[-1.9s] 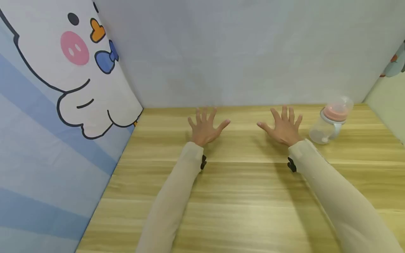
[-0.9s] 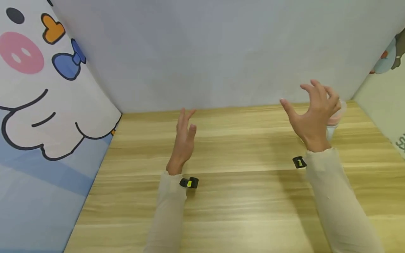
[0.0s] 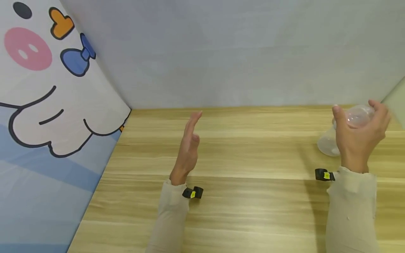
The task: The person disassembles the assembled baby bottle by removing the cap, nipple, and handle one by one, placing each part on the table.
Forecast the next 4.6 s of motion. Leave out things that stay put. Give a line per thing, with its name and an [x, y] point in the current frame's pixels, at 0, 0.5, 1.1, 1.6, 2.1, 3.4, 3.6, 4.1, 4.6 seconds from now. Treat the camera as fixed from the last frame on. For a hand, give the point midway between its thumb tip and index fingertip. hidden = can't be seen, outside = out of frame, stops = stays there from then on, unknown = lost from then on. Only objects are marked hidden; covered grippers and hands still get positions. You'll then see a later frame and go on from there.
baby bottle with pink collar and blue handles: [335, 136] [335, 134] [333, 131] [327, 126] [322, 123] [319, 121] [320, 120] [325, 119] [316, 118]
clear plastic bottle cap: [359, 116] [360, 116] [360, 113] [355, 110] [349, 109] [349, 108] [352, 108] [362, 106] [351, 104]
left hand: [197, 123] [203, 125] [205, 127] [206, 127] [210, 128] stops
right hand: [341, 103] [342, 110] [340, 107] [334, 103] [328, 102] [327, 101] [327, 101] [334, 98] [326, 98]

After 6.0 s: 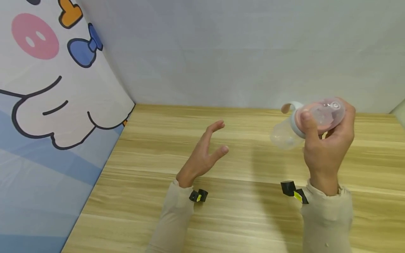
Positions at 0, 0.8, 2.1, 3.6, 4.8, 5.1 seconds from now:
baby bottle with pink collar and blue handles: [297, 126] [277, 129] [253, 138] [233, 144] [231, 147] [229, 148]
clear plastic bottle cap: [328, 114] [304, 116] [275, 123] [252, 132] [245, 134] [244, 137]
right hand: [305, 107] [283, 110] [257, 118] [237, 125] [233, 129] [232, 130]

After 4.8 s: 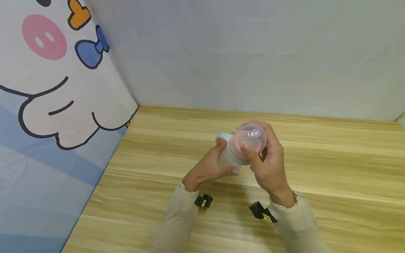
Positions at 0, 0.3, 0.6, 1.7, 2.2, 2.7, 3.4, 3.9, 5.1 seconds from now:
baby bottle with pink collar and blue handles: [235, 151] [234, 153] [234, 153] [240, 154] [242, 152] [248, 150] [252, 154] [254, 156] [251, 158]
clear plastic bottle cap: [251, 139] [249, 141] [250, 141] [256, 138] [260, 137] [273, 138] [276, 145] stops
left hand: [235, 151] [234, 151] [234, 154] [242, 158] [242, 158] [249, 154] [250, 158] [252, 161] [246, 164]
right hand: [238, 133] [237, 134] [238, 133] [245, 128] [249, 128] [262, 127] [265, 129] [268, 134] [269, 129]

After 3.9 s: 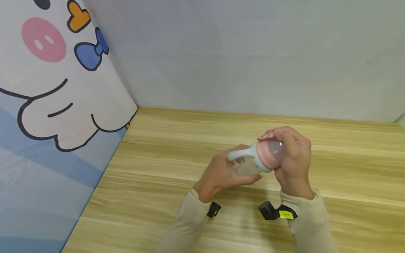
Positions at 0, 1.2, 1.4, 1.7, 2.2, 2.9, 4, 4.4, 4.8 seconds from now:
clear plastic bottle cap: [276, 150] [273, 149] [277, 146] [280, 143] [285, 137] [295, 133] [306, 127] stops
left hand: [251, 163] [245, 165] stops
right hand: [267, 136] [268, 131] [273, 127] [274, 124] [277, 125] [289, 124] [296, 116] stops

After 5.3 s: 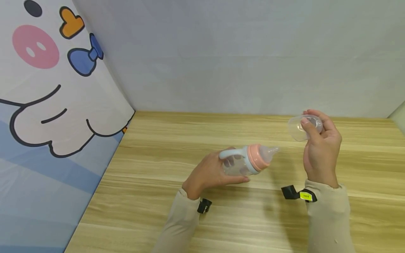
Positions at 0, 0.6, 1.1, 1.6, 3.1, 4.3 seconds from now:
clear plastic bottle cap: [305, 127] [307, 129] [312, 130] [316, 131] [315, 136] [316, 147]
right hand: [295, 115] [298, 116] [301, 117] [303, 119] [307, 126] [305, 136]

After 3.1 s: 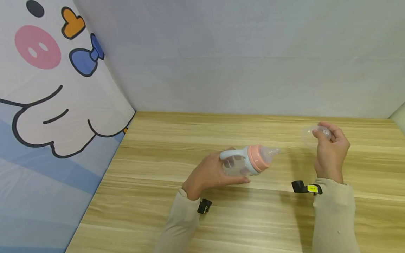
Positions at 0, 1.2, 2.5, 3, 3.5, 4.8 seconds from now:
clear plastic bottle cap: [315, 136] [315, 146] [316, 154] [315, 152] [315, 152] [310, 152]
right hand: [307, 126] [304, 135] [307, 142] [305, 140] [304, 140] [311, 122]

